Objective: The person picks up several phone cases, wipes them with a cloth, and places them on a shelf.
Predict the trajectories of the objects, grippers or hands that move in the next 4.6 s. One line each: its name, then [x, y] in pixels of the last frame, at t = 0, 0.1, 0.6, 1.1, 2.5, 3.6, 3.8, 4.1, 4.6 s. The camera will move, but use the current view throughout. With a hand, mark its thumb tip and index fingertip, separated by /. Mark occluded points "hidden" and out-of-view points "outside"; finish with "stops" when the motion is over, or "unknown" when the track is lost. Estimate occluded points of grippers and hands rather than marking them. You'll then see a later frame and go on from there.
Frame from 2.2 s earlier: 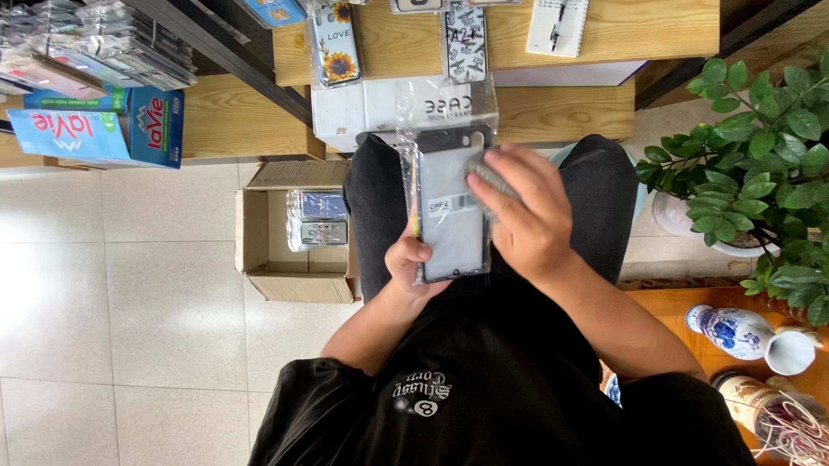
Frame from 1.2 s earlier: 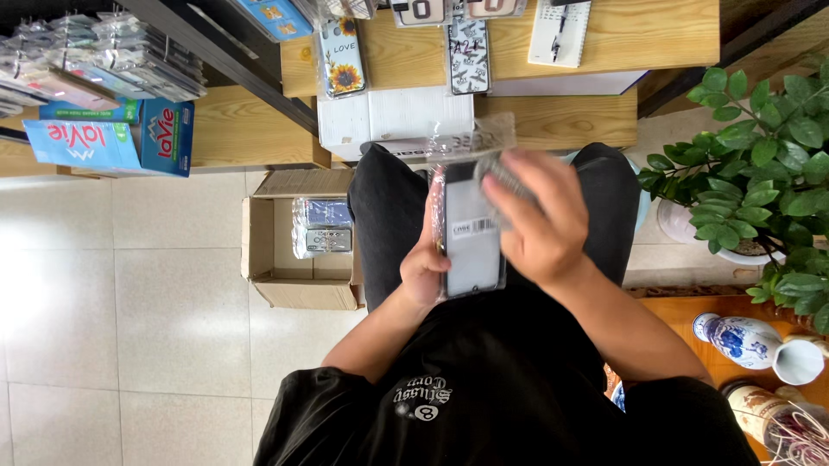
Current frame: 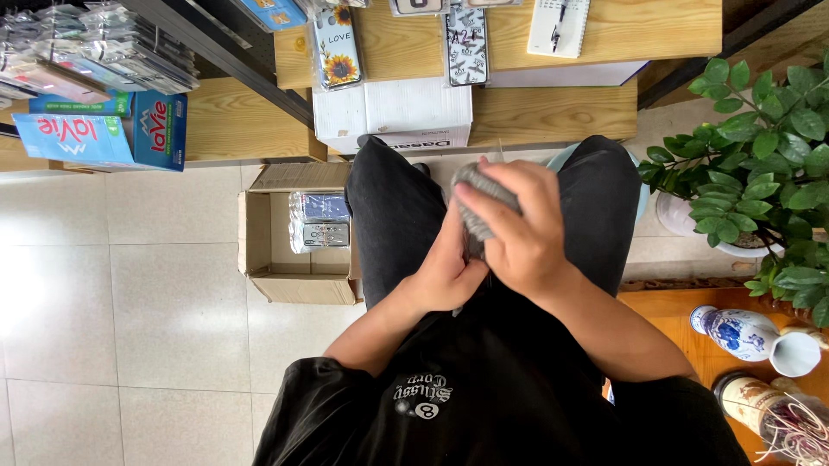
bagged daisy phone case with black lettering: [474, 250] [476, 246] [467, 246] [459, 251] [478, 274] [464, 259] [462, 264] [455, 252] [441, 216]
gray cloth: [484, 199] [496, 190] [486, 187] [536, 186] [476, 194] [519, 185] [519, 174] [536, 160] [480, 221]
left hand: [486, 247]/[465, 172] [482, 250]/[467, 176] [474, 254]/[448, 178] [454, 261]/[450, 150] [476, 260]/[490, 192] [447, 256]/[454, 155] [446, 270]/[465, 158] [439, 247]/[452, 139] [425, 206]/[413, 106]
right hand: [487, 206]/[458, 187] [501, 193]/[471, 174] [497, 193]/[463, 169] [536, 182]/[517, 169] [474, 206]/[447, 191] [524, 183]/[496, 171] [526, 169]/[499, 158] [538, 156]/[525, 139] [476, 229]/[453, 214]

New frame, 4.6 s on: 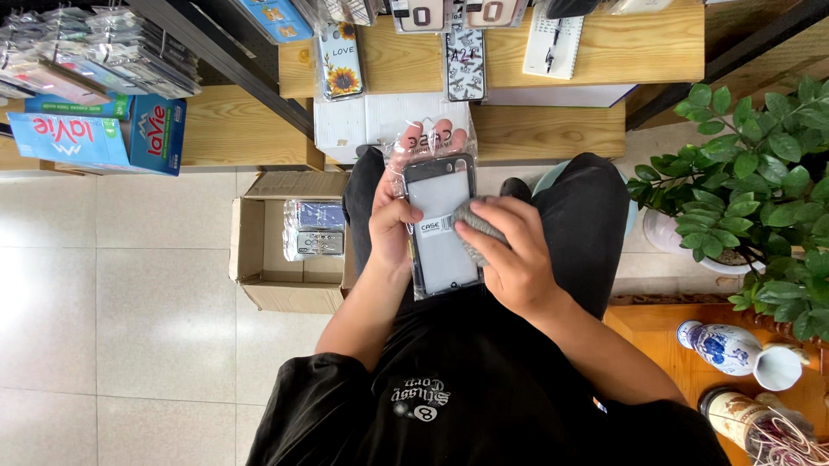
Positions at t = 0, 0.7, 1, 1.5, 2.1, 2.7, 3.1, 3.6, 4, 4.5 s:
bagged daisy phone case with black lettering: [443, 224] [414, 195] [438, 179] [437, 186] [474, 202] [466, 196] [454, 194] [458, 192] [435, 173] [459, 184]
gray cloth: [481, 229] [484, 253] [500, 242] [493, 246] [455, 227] [449, 217] [451, 263] [476, 158] [469, 235] [458, 241]
left hand: [428, 213]/[419, 118] [388, 185]/[361, 110] [409, 178]/[367, 134] [458, 222]/[413, 153] [424, 211]/[470, 202] [424, 195]/[462, 190] [416, 187]/[468, 160] [418, 186]/[465, 172] [399, 164]/[440, 139] [434, 193]/[446, 148]
right hand: [477, 237]/[455, 222] [486, 251]/[479, 226] [483, 244]/[491, 217] [468, 252]/[481, 233] [456, 239]/[435, 230] [450, 230]/[425, 223] [446, 282]/[428, 278] [473, 174]/[457, 172] [467, 253]/[451, 246] [460, 254]/[441, 250]

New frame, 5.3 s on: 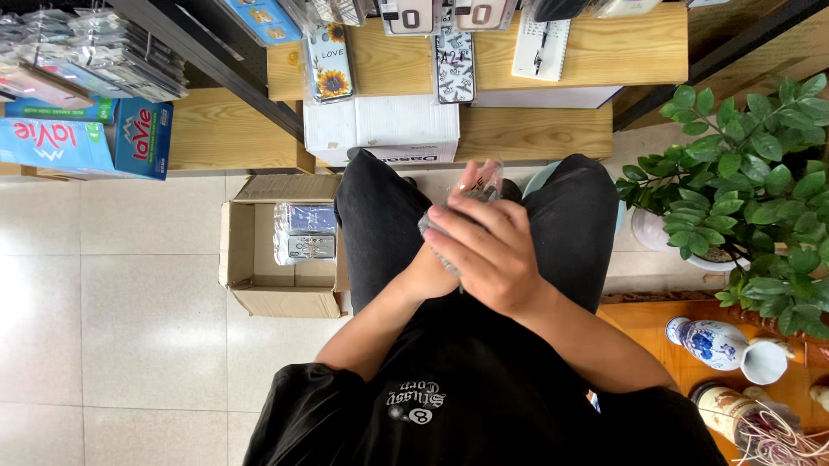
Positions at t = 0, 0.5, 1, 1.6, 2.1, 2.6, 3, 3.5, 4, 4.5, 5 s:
bagged daisy phone case with black lettering: [464, 239] [480, 253] [470, 278] [465, 259] [452, 198] [451, 126] [454, 77] [455, 62] stops
bagged sunflower LOVE phone case: [329, 62] [329, 62] [329, 62] [329, 62] [329, 62] [329, 62] [329, 62] [329, 62] [329, 62] [329, 62] [321, 84]
gray cloth: [443, 237] [495, 191] [448, 220] [531, 181] [492, 233] [497, 165] [489, 165] [494, 153] [478, 157] [487, 160] [487, 169]
left hand: [469, 242]/[472, 173] [470, 251]/[465, 177] [483, 253]/[494, 214] [466, 250]/[484, 184] [452, 173]/[448, 162] [449, 134]/[429, 119] [441, 78]/[431, 69] [449, 85]/[435, 73] [471, 155]/[467, 143] [322, 86]/[311, 117] [316, 119]/[310, 127]
right hand: [472, 220]/[465, 197] [504, 189]/[482, 177] [477, 185]/[478, 167] [523, 181]/[526, 162] [483, 222]/[476, 211] [492, 152]/[491, 152] [480, 158]/[478, 152] [494, 138]/[491, 139] [474, 158]/[479, 156] [486, 151]/[490, 156] [483, 159]/[488, 162]

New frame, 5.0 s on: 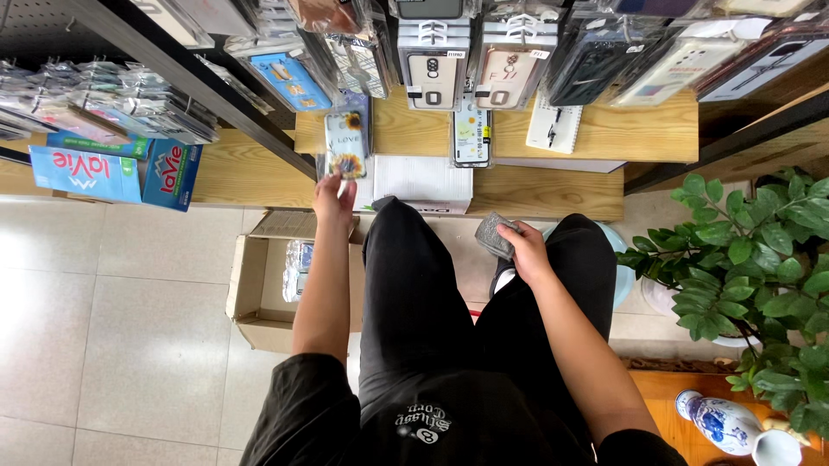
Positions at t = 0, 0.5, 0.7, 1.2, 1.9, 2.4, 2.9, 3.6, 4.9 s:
bagged sunflower LOVE phone case: [345, 145] [446, 224] [488, 240] [469, 278] [482, 292] [482, 333] [478, 321] [474, 312] [480, 339]
gray cloth: [497, 236] [534, 269] [529, 297] [514, 326] [495, 287] [469, 315] [469, 316] [468, 351] [468, 308]
left hand: [337, 174]/[330, 180] [444, 277]/[428, 250] [474, 298]/[460, 258] [440, 305]/[474, 243] [443, 317]/[458, 249] [427, 301]/[469, 279] [402, 284]/[461, 275] [424, 295]/[494, 288] [408, 298]/[451, 290]
right hand: [494, 226]/[498, 229] [541, 259]/[535, 257] [540, 292]/[539, 290] [519, 325]/[520, 324] [459, 332]/[474, 302] [480, 354]/[469, 297] [455, 346]/[434, 312] [450, 370]/[431, 349] [444, 325]/[432, 299]

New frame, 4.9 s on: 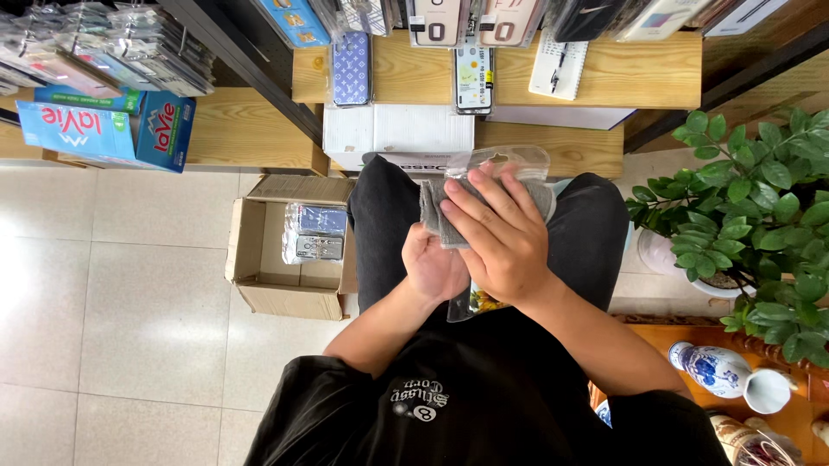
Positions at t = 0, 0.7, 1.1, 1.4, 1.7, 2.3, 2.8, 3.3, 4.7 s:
bagged sunflower LOVE phone case: [490, 246] [482, 243] [492, 201] [484, 195] [472, 197] [454, 202] [468, 222] [456, 215] [469, 204]
gray cloth: [479, 210] [488, 215] [465, 247] [460, 270] [469, 286] [476, 225] [588, 189] [484, 244] [470, 281]
left hand: [416, 216]/[460, 202] [438, 217]/[463, 164] [435, 216]/[483, 171] [429, 212]/[465, 140] [414, 216]/[446, 131] [401, 216]/[437, 135] [405, 214]/[444, 135] [398, 228]/[407, 134] [417, 228]/[426, 141]
right hand: [454, 228]/[442, 202] [492, 228]/[478, 205] [448, 266]/[432, 235] [451, 282]/[424, 267] [479, 288]/[450, 276] [488, 231]/[472, 212] [602, 203]/[604, 185] [489, 244]/[482, 230] [491, 282]/[465, 268]

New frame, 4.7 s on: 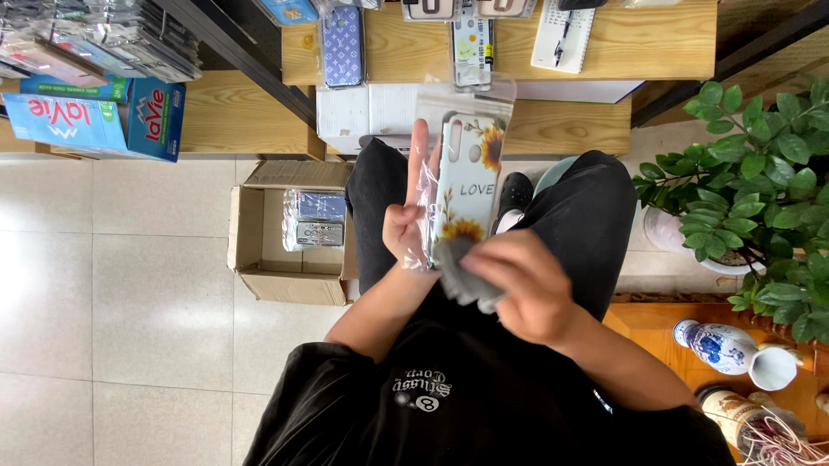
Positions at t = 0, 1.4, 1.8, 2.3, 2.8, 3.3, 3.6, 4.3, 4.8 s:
bagged sunflower LOVE phone case: [468, 189] hidden [498, 267] [504, 249] [487, 275] [494, 254] [477, 234] [463, 221] [467, 214]
gray cloth: [469, 272] [488, 237] [511, 217] [561, 202] [479, 219] [536, 171] [545, 205] [549, 204] [464, 224]
left hand: [413, 216]/[420, 124] [490, 263]/[494, 207] [483, 264]/[475, 200] [481, 242]/[468, 172] [475, 251]/[468, 199] [468, 246]/[451, 178] [448, 217]/[408, 138] [431, 179]/[487, 157] [423, 161]/[493, 156]
right hand: [490, 272]/[463, 258] [500, 246]/[469, 223] [536, 226]/[503, 205] [579, 234]/[561, 189] [490, 223]/[464, 205] [554, 178]/[537, 157] [556, 192]/[554, 176] [547, 196]/[550, 179] [458, 237]/[425, 217]

